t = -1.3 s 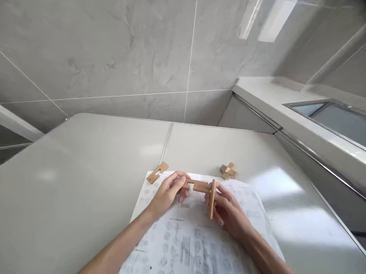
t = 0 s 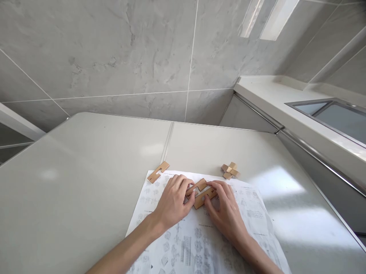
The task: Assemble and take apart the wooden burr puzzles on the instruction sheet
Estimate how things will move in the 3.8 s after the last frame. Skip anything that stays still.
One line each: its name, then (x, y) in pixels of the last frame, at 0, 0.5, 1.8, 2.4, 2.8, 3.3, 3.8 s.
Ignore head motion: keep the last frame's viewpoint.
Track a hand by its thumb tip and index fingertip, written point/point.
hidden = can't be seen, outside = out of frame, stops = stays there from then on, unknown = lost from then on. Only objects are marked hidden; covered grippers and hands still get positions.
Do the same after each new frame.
flat brown notched wooden slat: (197, 187) (198, 191) hidden (159, 174) stops
flat brown wooden slat with oval slot: (205, 198) (198, 200) hidden (166, 177) stops
small pale wooden burr puzzle: (230, 170) (230, 170) (230, 170) (230, 170) (228, 169) (204, 196) (198, 194)
left hand: (193, 191)/(196, 189) (200, 206)/(207, 185) (172, 177)/(182, 172) (201, 215)/(211, 216) (204, 213)/(212, 215) (213, 217)/(205, 182) (210, 212)/(201, 191)
right hand: (209, 195)/(206, 185) (206, 196)/(201, 185) (207, 197)/(202, 189) (228, 176)/(236, 168) (225, 176)/(226, 175) (221, 189)/(218, 205) (205, 200)/(200, 198)

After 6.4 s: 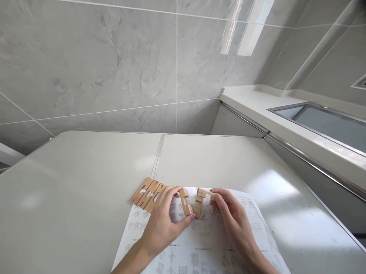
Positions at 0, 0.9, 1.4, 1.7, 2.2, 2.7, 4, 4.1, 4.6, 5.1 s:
small pale wooden burr puzzle: (194, 202) (189, 211) (183, 216) (177, 217) (170, 210) (163, 204) stops
left hand: (195, 212)/(185, 190) (194, 228)/(194, 197) (184, 219)/(195, 204) (181, 208)/(187, 207) (176, 203)/(185, 205) (195, 236)/(209, 235) unknown
right hand: (216, 194)/(210, 196) (199, 213)/(198, 215) (197, 227)/(186, 221) (197, 226)/(188, 218) (199, 221)/(188, 217) (201, 218)/(191, 219) (208, 225)/(194, 222) (208, 226)/(195, 223) (206, 218)/(196, 222) (211, 220)/(209, 229)

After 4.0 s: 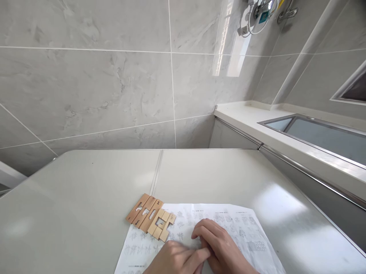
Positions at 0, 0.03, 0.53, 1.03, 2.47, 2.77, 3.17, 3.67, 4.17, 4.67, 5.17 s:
right hand: (210, 247)/(195, 244) (210, 248)/(195, 244) (207, 238)/(197, 243) (213, 241)/(211, 252) (215, 250)/(213, 259) (217, 256)/(219, 267) (222, 223)/(223, 234) (224, 225)/(224, 236) (224, 230)/(225, 242) (245, 269)/outside outside

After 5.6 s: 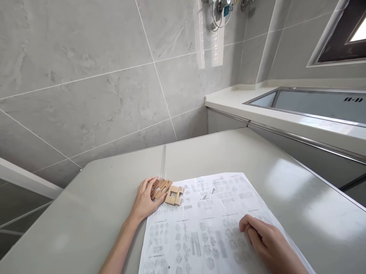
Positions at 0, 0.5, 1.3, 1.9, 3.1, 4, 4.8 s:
flat brown notched wooden slat: (156, 187) (155, 190) (188, 201) (221, 211) (210, 205) stops
flat brown notched wooden slat: (160, 189) (158, 193) (185, 233) (216, 222) (212, 222) (216, 227) (214, 218)
flat brown wooden slat with oval slot: (164, 190) (162, 193) (188, 241) (222, 229) (223, 241) (238, 223) (228, 212)
left hand: (164, 193)/(160, 179) (162, 195)/(158, 183) (190, 244)/(191, 221) (232, 229)/(228, 210) (207, 214)/(203, 219) (219, 232)/(208, 235) (215, 215)/(216, 225)
right hand: (248, 229)/(245, 236) (250, 230)/(246, 238) (252, 230)/(248, 238) (251, 229)/(248, 237) (224, 244)/(225, 237) (237, 225)/(239, 229) (233, 226)/(225, 200)

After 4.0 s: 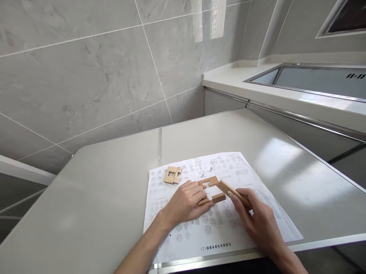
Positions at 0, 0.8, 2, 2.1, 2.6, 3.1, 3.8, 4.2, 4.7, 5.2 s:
flat brown notched wooden slat: (208, 182) (208, 182) (208, 182) (208, 182) (208, 182) (208, 182) (208, 182) (215, 188) (224, 173) (229, 195)
flat brown notched wooden slat: (213, 200) (213, 191) (211, 193) (211, 193) (211, 192) (213, 191) (205, 181) (198, 176) (205, 182) (211, 202)
flat brown wooden slat with oval slot: (233, 195) (225, 186) (218, 190) (217, 189) (215, 186) (212, 187) (205, 182) (199, 176) (207, 182) (212, 209)
left hand: (215, 204)/(204, 208) (211, 190)/(212, 198) (211, 190)/(210, 202) (211, 189)/(210, 201) (210, 189)/(210, 201) (211, 191)/(212, 201) (201, 182)/(205, 190) (196, 179)/(199, 183) (204, 184)/(203, 192) (213, 199)/(212, 205)
right hand: (232, 197)/(233, 200) (228, 198)/(221, 176) (220, 203)/(214, 179) (220, 202)/(213, 179) (221, 202)/(213, 178) (218, 204)/(210, 179) (215, 199)/(218, 173) (212, 189)/(209, 182) (224, 177)/(224, 180) (227, 179)/(225, 191)

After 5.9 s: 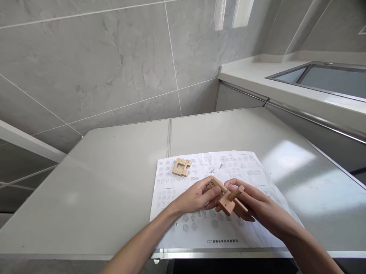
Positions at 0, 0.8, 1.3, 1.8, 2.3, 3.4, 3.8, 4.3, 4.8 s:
flat brown notched wooden slat: (228, 203) (218, 198) (214, 198) (223, 187) (250, 153) (252, 150) stops
flat brown notched wooden slat: (226, 193) (224, 194) (223, 196) (231, 187) (251, 153) (250, 147) stops
flat brown wooden slat with oval slot: (232, 196) (226, 190) (224, 192) (234, 186) (251, 153) (247, 150) stops
small pale wooden burr puzzle: (182, 167) (182, 167) (182, 167) (182, 167) (182, 167) (182, 167) (187, 166) (183, 167) (202, 168)
left hand: (225, 189)/(224, 196) (232, 212)/(224, 183) (231, 214)/(217, 191) (232, 201)/(219, 175) (228, 195)/(221, 177) (224, 194)/(223, 182) (197, 167)/(195, 158) (194, 179)/(192, 160) (218, 177)/(208, 160)
right hand: (230, 184)/(227, 198) (224, 184)/(220, 193) (221, 187)/(220, 197) (234, 172)/(228, 180) (259, 150)/(258, 153) (261, 150)/(265, 148) (233, 154)/(231, 155) (209, 165)/(205, 167) (213, 157)/(210, 160)

